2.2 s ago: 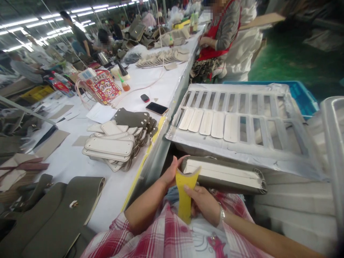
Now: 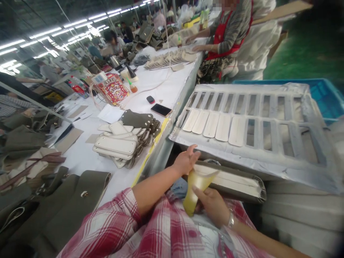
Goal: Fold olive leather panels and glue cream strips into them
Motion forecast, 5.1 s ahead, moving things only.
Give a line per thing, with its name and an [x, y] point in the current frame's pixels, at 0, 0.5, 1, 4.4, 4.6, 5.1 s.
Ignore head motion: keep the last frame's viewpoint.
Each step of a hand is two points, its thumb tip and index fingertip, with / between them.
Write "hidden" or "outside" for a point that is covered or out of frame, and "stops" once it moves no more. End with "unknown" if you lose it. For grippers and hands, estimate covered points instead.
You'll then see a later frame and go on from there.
yellow plastic scraper: [197, 188] [215, 147] [212, 150] [284, 168] stops
olive leather bag body: [228, 183] [217, 181] [214, 181] [228, 160] stops
olive oval base panel with studs: [114, 146] [114, 146] [114, 146] [193, 198] [218, 193] [228, 183]
left hand: [198, 153]/[197, 147] [178, 171]/[181, 160] [178, 169]/[181, 160] [159, 160]/[163, 160] [177, 163]/[180, 167] [185, 163]/[181, 170]
right hand: [193, 186]/[195, 197] [184, 155]/[187, 152] [177, 147]/[179, 150] [230, 213]/[241, 169] [247, 206]/[243, 208] [249, 180]/[253, 181]

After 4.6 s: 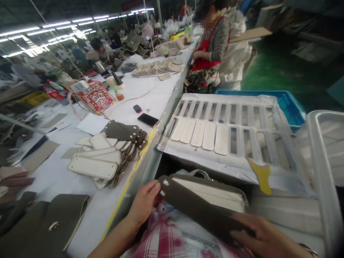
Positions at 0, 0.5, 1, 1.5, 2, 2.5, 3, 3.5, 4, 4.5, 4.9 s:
olive leather bag body: [210, 192] [210, 192] [202, 173] [243, 178] [273, 187] [280, 192] [272, 180] [282, 182] [292, 188] [223, 177] [179, 173]
olive oval base panel with studs: [204, 212] [211, 195] [211, 194] [205, 194] [211, 194] [207, 197] [208, 194] [209, 194] [211, 194] [210, 195] [205, 190]
left hand: [161, 185]/[165, 188] [170, 182]/[167, 190] [172, 183]/[168, 191] [176, 185]/[170, 194] [195, 187]/[189, 176] [241, 219]/[241, 192] [242, 219]/[244, 191] [246, 217]/[245, 194] [249, 230]/[251, 212] [208, 200]/[205, 189] [170, 184]/[165, 186]
right hand: [231, 231]/[228, 231] [233, 196]/[236, 196] [243, 202]/[253, 214] [248, 201]/[253, 210] [248, 201]/[255, 211] [249, 203]/[258, 213] [251, 203]/[259, 213] [251, 204]/[261, 212] [251, 205]/[262, 212] [242, 198]/[248, 192] [175, 198]/[173, 173]

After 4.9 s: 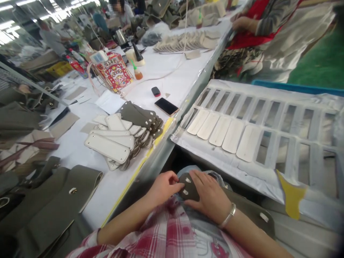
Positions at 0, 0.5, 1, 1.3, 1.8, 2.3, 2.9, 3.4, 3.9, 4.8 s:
olive leather bag body: [226, 208] [221, 207] [218, 207] [218, 207] [214, 204] [212, 203] [219, 207] [215, 209] [216, 208] [221, 217]
olive oval base panel with studs: [226, 204] [221, 202] [217, 203] [217, 203] [214, 201] [214, 198] [220, 202] [216, 202] [218, 198] [223, 203]
left hand: [184, 185]/[178, 184] [184, 183]/[177, 186] [184, 184]/[174, 185] [183, 184]/[173, 184] [183, 182]/[173, 182] [183, 182]/[182, 173] [206, 211]/[214, 187] [207, 215]/[214, 189] [215, 202]/[214, 185] [223, 202]/[216, 193]
right hand: [187, 201]/[188, 173] [188, 198]/[188, 173] [182, 197]/[186, 174] [182, 194]/[186, 174] [180, 190]/[185, 176] [211, 214]/[213, 183] [220, 216]/[220, 189] [219, 219]/[220, 190] [221, 203]/[220, 185] [229, 201]/[230, 200]

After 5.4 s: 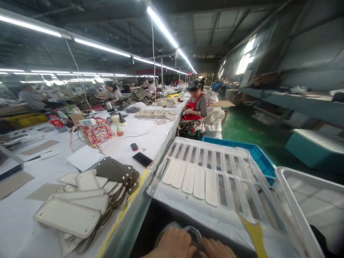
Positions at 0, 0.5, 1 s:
olive leather bag body: [195, 249] outside outside
olive oval base panel with studs: [195, 244] [201, 253] [186, 255]
left hand: [193, 252]/[188, 244] [200, 246]/[194, 243] [181, 229]/[182, 216]

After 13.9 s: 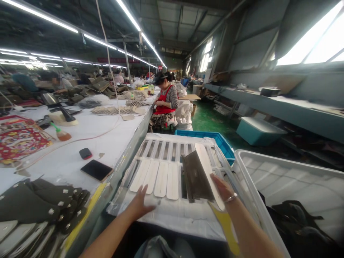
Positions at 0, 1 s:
left hand: [155, 207]/[150, 186] outside

